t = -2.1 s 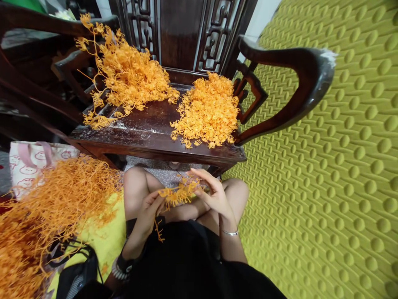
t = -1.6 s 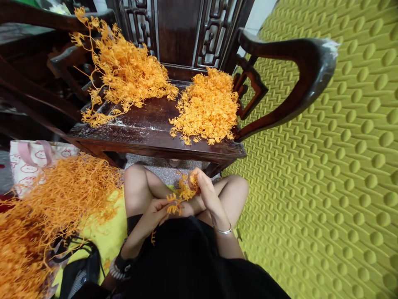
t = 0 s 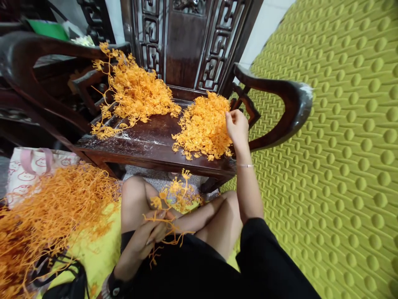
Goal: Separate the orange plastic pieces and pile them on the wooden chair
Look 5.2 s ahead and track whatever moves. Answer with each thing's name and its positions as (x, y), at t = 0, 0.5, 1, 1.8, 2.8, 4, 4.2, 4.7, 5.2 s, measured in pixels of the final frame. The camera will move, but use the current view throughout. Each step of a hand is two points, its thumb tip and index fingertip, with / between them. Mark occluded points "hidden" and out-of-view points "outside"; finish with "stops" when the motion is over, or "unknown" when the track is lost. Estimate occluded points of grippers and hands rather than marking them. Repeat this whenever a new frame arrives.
orange plastic branched sprig: (167, 213) (162, 207) (165, 211) (168, 216) (160, 228) (170, 230) (169, 230) (167, 228) (165, 226)
right hand: (225, 115)/(228, 124) (180, 174)/(174, 183) (239, 148)/(224, 150) (178, 180)/(171, 169) (179, 196)/(181, 203) (231, 162)/(227, 155) (230, 166)/(226, 157) (231, 167)/(229, 165) (237, 168)/(233, 161)

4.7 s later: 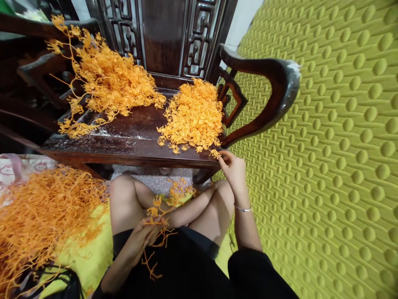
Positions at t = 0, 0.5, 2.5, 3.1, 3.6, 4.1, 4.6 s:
orange plastic branched sprig: (157, 225) (156, 223) hidden (157, 215) (157, 212) (166, 221) (137, 219)
right hand: (220, 156)/(218, 154) (226, 156)/(223, 149) (214, 156)/(217, 151) (166, 202)/(162, 194) (157, 214)/(162, 189) (177, 200)/(182, 210) (213, 184)/(208, 188)

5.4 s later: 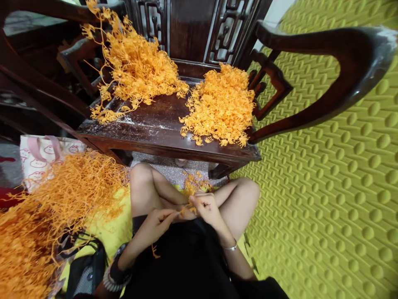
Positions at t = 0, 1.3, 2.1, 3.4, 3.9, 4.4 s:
orange plastic branched sprig: (182, 213) (155, 220) (120, 175) hidden hidden hidden
bunch of orange plastic florets: hidden (319, 213) (248, 100) hidden hidden hidden
left hand: (177, 211)/(180, 221) (153, 209)/(156, 218) (120, 167)/(122, 170) (81, 189)/(83, 181) (196, 185)/(196, 177) (193, 180)/(191, 176)
right hand: (189, 196)/(203, 209) (360, 192)/(311, 220) (244, 98)/(249, 109) (249, 82)/(244, 103) (270, 102)/(264, 102) (188, 182)/(190, 178)

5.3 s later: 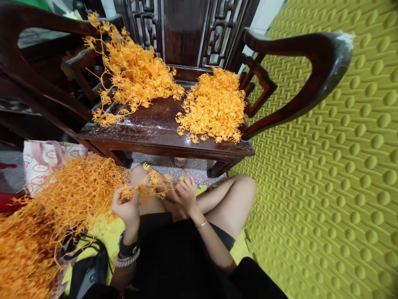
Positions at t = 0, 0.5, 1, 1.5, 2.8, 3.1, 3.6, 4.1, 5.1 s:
orange plastic branched sprig: (151, 185) (155, 201) (157, 207) (155, 208) (208, 212) (214, 217) (205, 201) (186, 183) (179, 260)
left hand: (137, 187)/(131, 186) (147, 190)/(144, 177) (151, 201)/(151, 189) (152, 201)/(155, 185) (168, 206)/(169, 193) (202, 213)/(186, 174) (199, 206)/(199, 203) (180, 196)/(175, 202) (159, 259)/(142, 276)
right hand: (173, 187)/(176, 195) (159, 227)/(159, 229) (168, 209)/(179, 184) (159, 202)/(164, 206) (238, 179)/(213, 188) (229, 187)/(203, 165) (208, 178)/(201, 167) (232, 161)/(224, 181) (390, 213)/(342, 259)

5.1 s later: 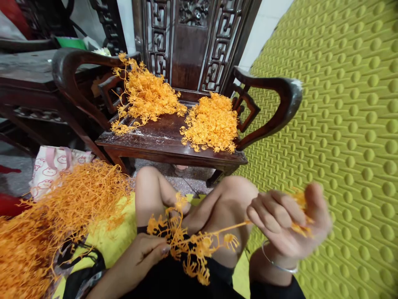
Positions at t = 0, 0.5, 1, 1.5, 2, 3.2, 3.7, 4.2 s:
orange plastic branched sprig: (190, 239) (205, 261) (248, 215) (216, 223) (186, 199) hidden (180, 180) (183, 172)
bunch of orange plastic florets: (301, 213) (348, 225) outside (259, 162) (209, 154) hidden (241, 120) hidden
left hand: (170, 246)/(153, 265) (184, 258)/(161, 281) (208, 204)/(218, 197) (240, 194)/(245, 199) (192, 179)/(191, 189) unknown

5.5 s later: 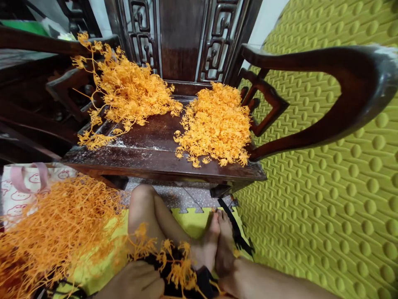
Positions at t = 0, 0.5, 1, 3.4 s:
orange plastic branched sprig: (169, 262) (164, 265) (158, 268) hidden

